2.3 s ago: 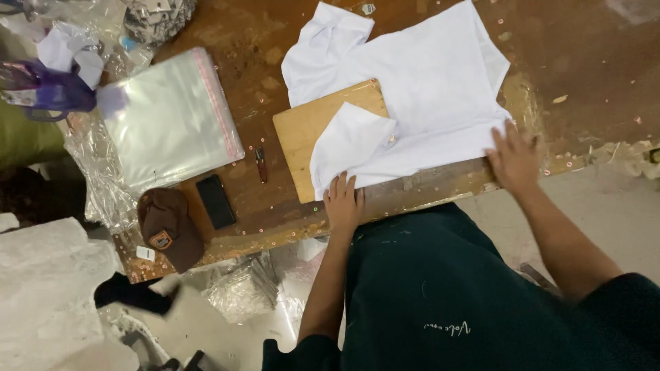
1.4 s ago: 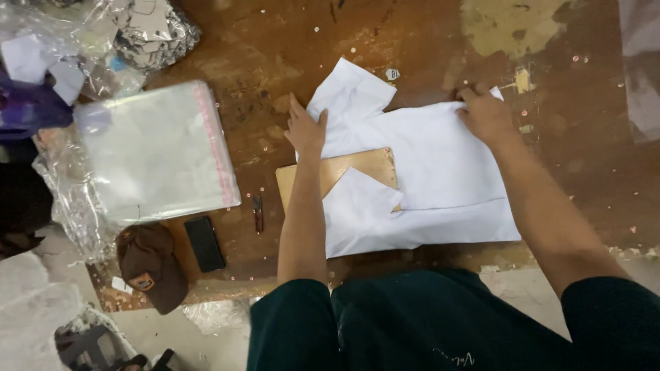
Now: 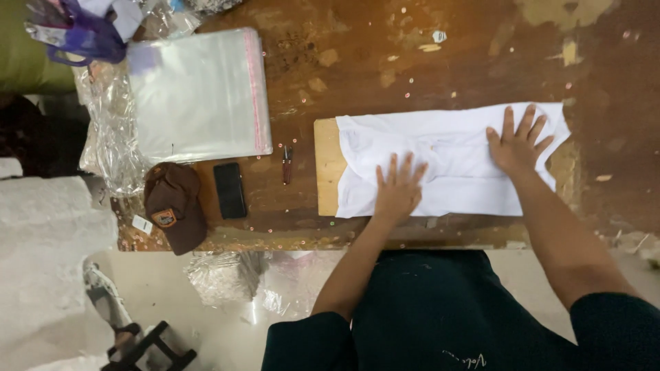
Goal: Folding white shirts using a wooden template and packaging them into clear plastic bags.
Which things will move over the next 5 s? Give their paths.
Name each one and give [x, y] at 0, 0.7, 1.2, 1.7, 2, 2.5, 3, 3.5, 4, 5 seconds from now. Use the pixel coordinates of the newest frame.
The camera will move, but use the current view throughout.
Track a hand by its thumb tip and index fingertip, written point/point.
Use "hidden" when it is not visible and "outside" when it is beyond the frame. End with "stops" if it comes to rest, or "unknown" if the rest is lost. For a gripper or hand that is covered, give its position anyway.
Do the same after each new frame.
white shirt: [449, 162] [439, 161] [397, 166] [371, 170] [375, 171] [410, 150] [412, 149] [415, 153] [423, 149] [424, 175]
wooden folding board: [328, 167] [328, 167] [328, 167] [328, 167] [332, 139] [444, 200] [443, 205] [445, 203] [489, 221] [562, 127]
left hand: [420, 188]/[425, 162] [527, 215]/[539, 191] [427, 212]/[438, 219] [341, 215]/[346, 220] [320, 190]/[300, 197] [386, 225]/[390, 224] [390, 198]/[381, 194] [377, 170]/[371, 152] [395, 147]/[389, 125] [404, 204]/[369, 200]
right hand: [490, 127]/[511, 106] [532, 113]/[544, 104] [428, 92]/[422, 100] [357, 125]/[345, 106] [384, 123]/[388, 114] [486, 152]/[474, 147] [467, 154]/[475, 146] [464, 209]/[461, 208] [533, 252]/[527, 253] [450, 161]/[466, 151]

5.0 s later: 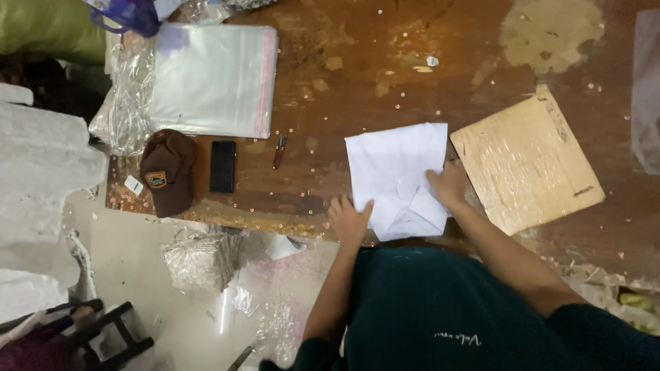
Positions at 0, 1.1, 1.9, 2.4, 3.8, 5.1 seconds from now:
white shirt: [398, 180] [382, 171] [395, 176] [479, 206] [392, 142] [404, 144]
clear plastic bag: hidden [197, 68] [270, 91] [358, 154] [401, 145] [405, 147]
left hand: [375, 201]/[345, 195] [244, 113]/[240, 108] [305, 142]/[305, 144] [385, 212]/[381, 202] [443, 243]/[464, 233] [427, 166]/[420, 146]
right hand: [423, 172]/[439, 166] [378, 171]/[390, 175] [390, 180]/[400, 186] [471, 219]/[482, 217] [402, 169]/[405, 166] [418, 185]/[408, 186]

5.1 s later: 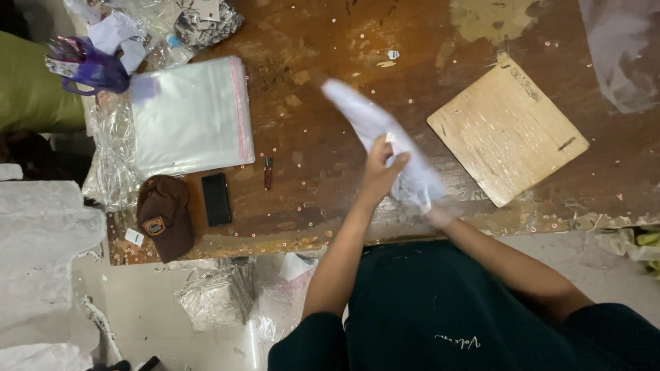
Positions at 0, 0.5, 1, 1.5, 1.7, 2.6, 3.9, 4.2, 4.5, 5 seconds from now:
white shirt: [384, 139] [392, 134] [379, 120] [375, 123] [374, 122] [371, 125] [372, 128] [370, 125] stops
clear plastic bag: [384, 142] [393, 141] [381, 130] [378, 134] [374, 133] [373, 134] [376, 135] [373, 134] stops
left hand: [408, 155]/[397, 138] [388, 216]/[365, 187] [372, 211]/[367, 210] [363, 202]/[369, 202] [348, 195]/[354, 196] [352, 200]/[358, 201] [369, 210]/[374, 214] [358, 207]/[363, 206] stops
right hand: [406, 176]/[397, 179] [441, 182]/[447, 178] [408, 201]/[409, 187] [380, 222]/[383, 219] [397, 221]/[403, 223] [366, 218]/[368, 216] [370, 220]/[372, 219] [382, 222]/[385, 221] [357, 220]/[358, 216] [362, 217]/[364, 215]

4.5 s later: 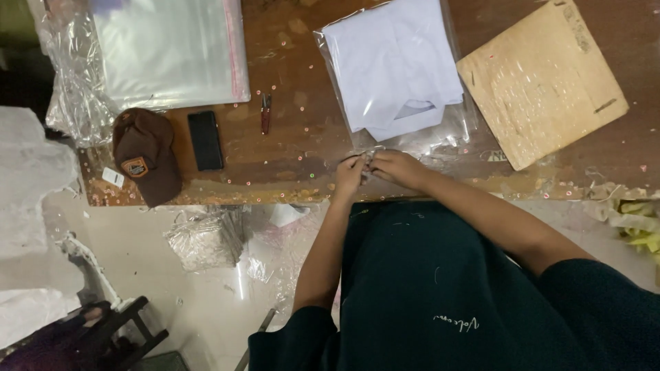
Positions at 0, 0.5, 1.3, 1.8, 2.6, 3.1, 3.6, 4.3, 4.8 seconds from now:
white shirt: [393, 65] [393, 65] [389, 62] [388, 71] [385, 83] [396, 125] outside stops
clear plastic bag: [395, 75] [395, 76] [388, 77] [389, 74] [385, 83] [397, 126] outside stops
left hand: [367, 158]/[367, 159] [367, 155]/[371, 154] [329, 160]/[331, 138] [344, 150]/[341, 151] [378, 169]/[373, 142] [397, 159]/[403, 151] [390, 129]/[397, 122] [440, 182]/[451, 164] [444, 297]/[458, 300]
right hand: [369, 174]/[370, 170] [372, 171]/[376, 169] [537, 137]/[540, 154] [456, 130]/[456, 133] [443, 139]/[453, 115] [407, 57]/[411, 60] unknown

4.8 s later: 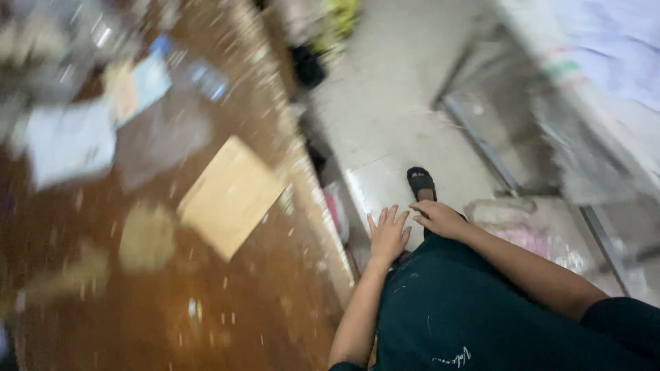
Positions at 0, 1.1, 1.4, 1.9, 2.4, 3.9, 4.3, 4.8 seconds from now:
white shirt: hidden outside outside [448, 62] [329, 157] [267, 262] [260, 263] [261, 262]
left hand: [409, 227]/[408, 212] [593, 7]/[605, 3] [560, 14]/[567, 1] [383, 151]/[384, 140] [350, 240]/[354, 251] [253, 322]/[240, 334] outside outside
right hand: [415, 217]/[409, 205] outside outside [523, 88]/[518, 82] [300, 80]/[291, 76] [211, 197]/[208, 181] [218, 208]/[219, 206] [202, 201]/[204, 202]

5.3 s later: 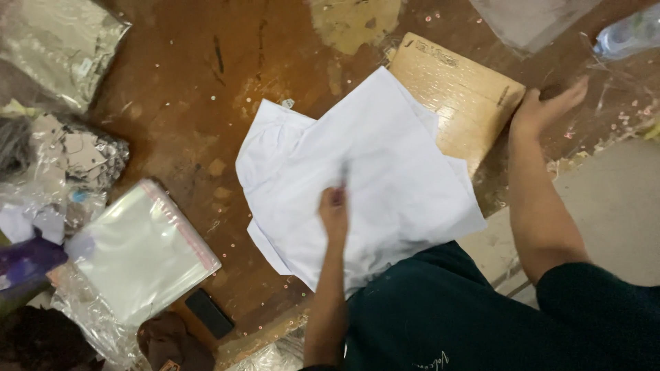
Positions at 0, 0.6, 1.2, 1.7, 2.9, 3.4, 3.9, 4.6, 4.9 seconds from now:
wooden folding board: [459, 95] [460, 93] [344, 222] [297, 234] [279, 228] stops
white shirt: [361, 185] [361, 185] [345, 164] [350, 211] [354, 188] [354, 178] [347, 165] [331, 170] [328, 173]
red thread snips: [341, 180] [244, 285] stops
left hand: [341, 193]/[339, 194] [249, 292]/[243, 299] [283, 294]/[279, 284] [271, 278]/[257, 271] [282, 281]/[295, 267] [325, 268]/[318, 254] [294, 190]/[282, 178] [289, 192]/[279, 181] [262, 216]/[259, 204]
right hand: [537, 94]/[574, 79] [474, 91]/[507, 73] [337, 188]/[338, 175] [324, 255]/[310, 244] [440, 212]/[436, 203] [441, 194]/[451, 174] [278, 171]/[273, 164] [279, 112]/[273, 117] [318, 107]/[304, 83]

